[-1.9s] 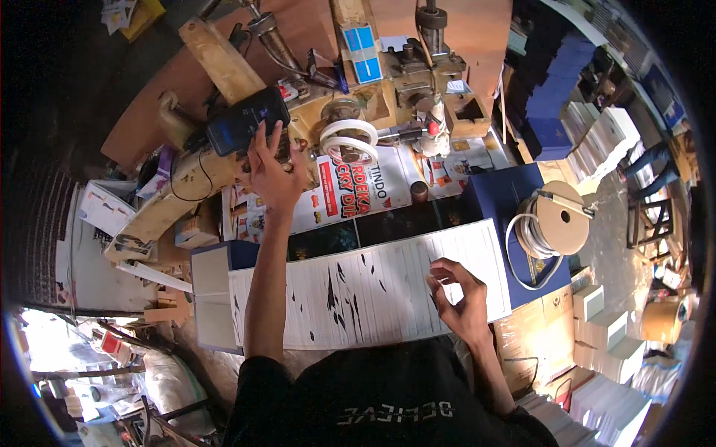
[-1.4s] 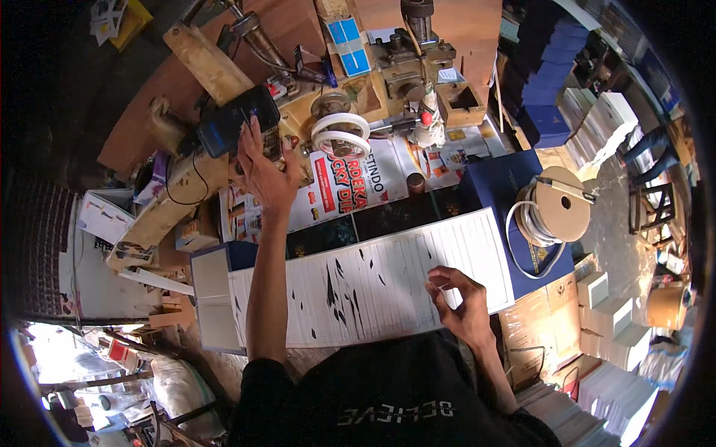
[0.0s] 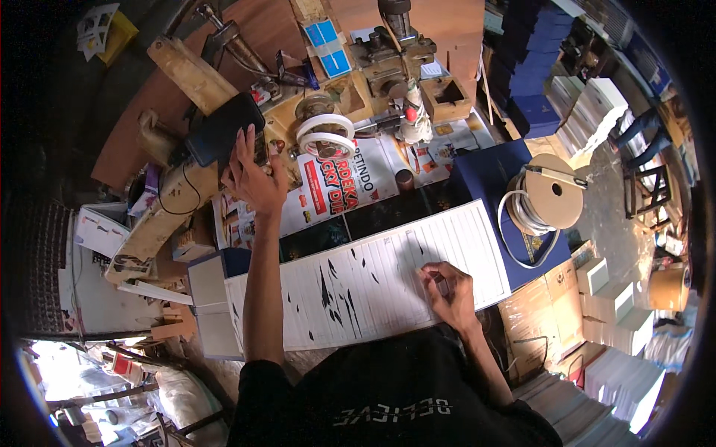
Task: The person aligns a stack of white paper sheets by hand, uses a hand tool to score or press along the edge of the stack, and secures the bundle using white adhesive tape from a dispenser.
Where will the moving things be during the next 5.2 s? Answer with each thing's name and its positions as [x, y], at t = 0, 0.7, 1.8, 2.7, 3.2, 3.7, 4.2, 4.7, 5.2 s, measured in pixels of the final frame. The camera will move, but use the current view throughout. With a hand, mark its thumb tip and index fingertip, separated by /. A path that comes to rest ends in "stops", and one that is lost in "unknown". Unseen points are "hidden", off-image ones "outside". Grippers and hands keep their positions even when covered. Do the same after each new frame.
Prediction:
utility knife with pale yellow handle: [556, 175] [568, 181] [474, 236] [515, 322] [511, 316] [511, 315] [513, 317] [516, 318] [506, 314]
left hand: [271, 149]/[240, 130] [281, 143]/[249, 120] [285, 162]/[219, 143] [474, 297]/[493, 262] [474, 296]/[492, 262] [474, 300]/[493, 264] [473, 301]/[493, 262] [466, 306]/[482, 263] [464, 303]/[484, 263]
right hand: [429, 282]/[424, 271] [568, 184]/[567, 162] [480, 270]/[479, 244] [514, 339]/[520, 324] [503, 343]/[515, 314] [505, 341]/[516, 314] [513, 338]/[516, 323] [510, 340]/[517, 321] [500, 333]/[507, 315]

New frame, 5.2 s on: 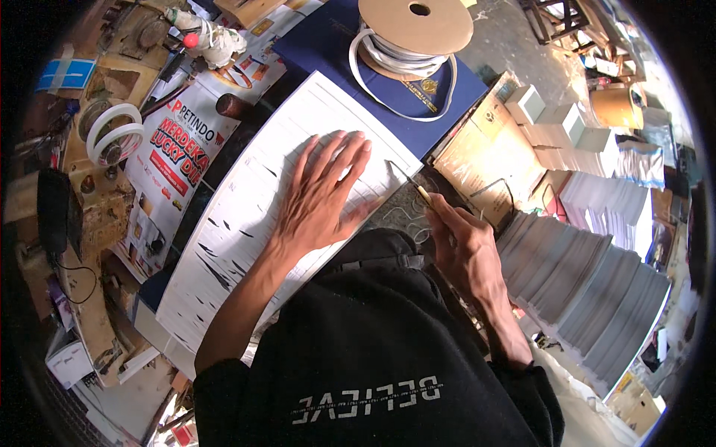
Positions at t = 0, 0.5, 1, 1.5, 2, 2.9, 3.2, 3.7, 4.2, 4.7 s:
left hand: [369, 202]/[367, 143] [372, 202]/[372, 145] [371, 203]/[372, 144] [374, 205]/[374, 143] [379, 203]/[372, 143] [365, 207]/[370, 156] stops
right hand: [433, 219]/[431, 194] [434, 223]/[434, 197] [433, 222]/[431, 196] [441, 225]/[433, 192] [455, 233]/[446, 198] [427, 225]/[423, 199] [431, 226]/[428, 200] [430, 229]/[427, 198] [437, 234]/[431, 202] [442, 234]/[436, 205]

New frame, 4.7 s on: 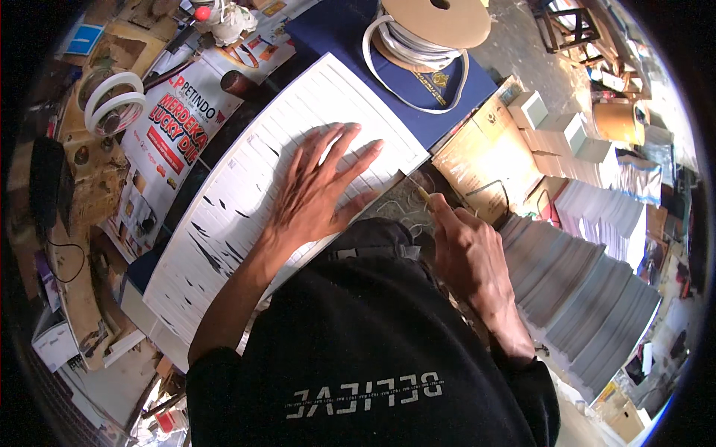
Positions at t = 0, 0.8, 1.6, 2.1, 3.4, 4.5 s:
utility knife with pale yellow handle: [424, 196] [419, 205] [414, 199] [430, 213] [409, 211] [398, 219]
left hand: [373, 195]/[379, 143] [372, 192]/[380, 143] [373, 195]/[374, 139] [361, 201]/[350, 141] [362, 199]/[353, 142] [358, 197]/[341, 137]
right hand: [443, 227]/[438, 197] [428, 233]/[428, 211] [427, 222]/[426, 204] [437, 239]/[438, 218] [421, 236]/[419, 213] [403, 247]/[406, 221]

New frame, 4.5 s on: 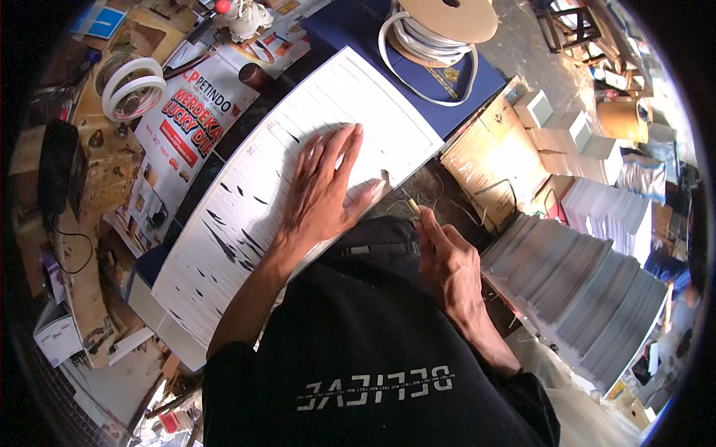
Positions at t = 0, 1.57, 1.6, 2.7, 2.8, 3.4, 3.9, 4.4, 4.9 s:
utility knife with pale yellow handle: [414, 207] [404, 208] [404, 208] [407, 208] [407, 208] [407, 208] [407, 208] [430, 207] [399, 218]
left hand: [375, 185]/[358, 126] [367, 192]/[355, 147] [367, 191]/[355, 147] [370, 188]/[357, 146] [370, 189]/[358, 146] [371, 189]/[357, 146] [359, 184]/[359, 147] [360, 191]/[354, 145] unknown
right hand: [419, 234]/[422, 209] [414, 235]/[410, 206] [414, 234]/[411, 206] [414, 234]/[414, 206] [415, 233]/[415, 206] [415, 235]/[415, 208] [428, 240]/[423, 212] [436, 240]/[432, 221] [411, 247]/[407, 218]

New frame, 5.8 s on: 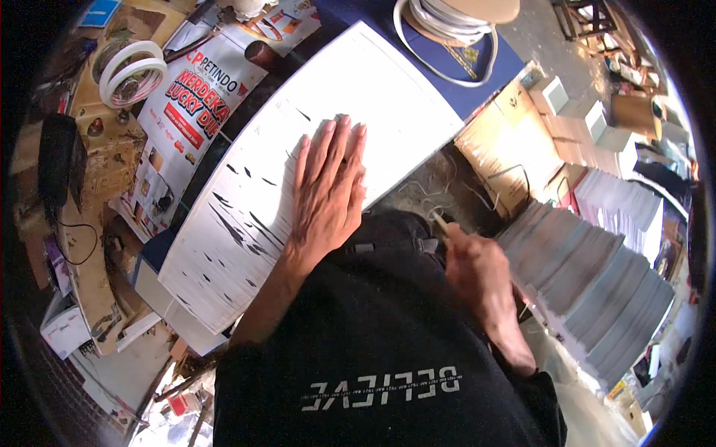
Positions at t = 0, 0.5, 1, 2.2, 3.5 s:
utility knife with pale yellow handle: [442, 225] [408, 207] [409, 206] [400, 212] [397, 224]
left hand: [361, 182]/[361, 133] [370, 180]/[360, 128] [360, 178]/[362, 129] [359, 186]/[352, 136] [361, 197]/[342, 144]
right hand: [454, 240]/[453, 236] [419, 238]/[415, 209] [421, 232]/[418, 211] [415, 239]/[411, 217] [403, 249]/[402, 226]

